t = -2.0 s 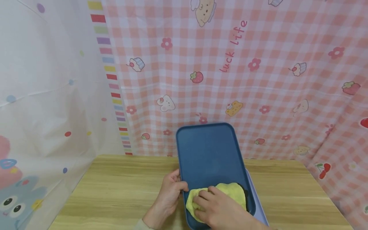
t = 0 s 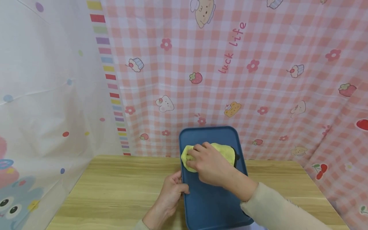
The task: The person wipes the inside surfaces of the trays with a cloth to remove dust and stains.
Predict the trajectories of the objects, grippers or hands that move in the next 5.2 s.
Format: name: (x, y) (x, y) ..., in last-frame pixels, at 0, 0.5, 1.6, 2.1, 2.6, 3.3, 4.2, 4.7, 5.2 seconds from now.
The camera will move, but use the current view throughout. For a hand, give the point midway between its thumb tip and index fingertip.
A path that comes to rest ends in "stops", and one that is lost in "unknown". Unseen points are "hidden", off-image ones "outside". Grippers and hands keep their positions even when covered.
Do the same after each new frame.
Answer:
yellow cloth: (209, 157) (207, 144) (229, 139) (238, 139) (240, 142) (240, 156) (245, 174) (248, 184) (251, 196)
right hand: (192, 161) (191, 147) (210, 141) (218, 140) (221, 143) (222, 157) (228, 175) (229, 185) (231, 196)

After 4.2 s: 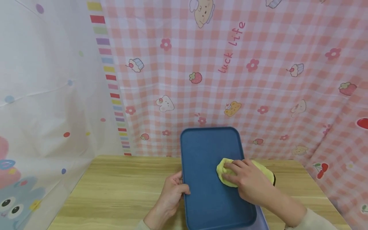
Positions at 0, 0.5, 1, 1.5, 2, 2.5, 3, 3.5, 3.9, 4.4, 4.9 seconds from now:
dark blue tray: (217, 176) (216, 175) (214, 174) (214, 174) (213, 174) (214, 175) (211, 174) (196, 174) (181, 177) (169, 186) (164, 191)
yellow cloth: (246, 174) (248, 184) (252, 195) (253, 206) (255, 214) (261, 215) (267, 212) (280, 200) (295, 199) (307, 199) (308, 203)
left hand: (191, 180) (190, 179) (189, 178) (189, 178) (188, 178) (189, 178) (186, 178) (170, 174) (156, 177) (145, 183) (143, 186)
right hand: (228, 174) (229, 184) (231, 195) (227, 215) (227, 225) (232, 225) (239, 221) (261, 194) (276, 182) (286, 179) (289, 184)

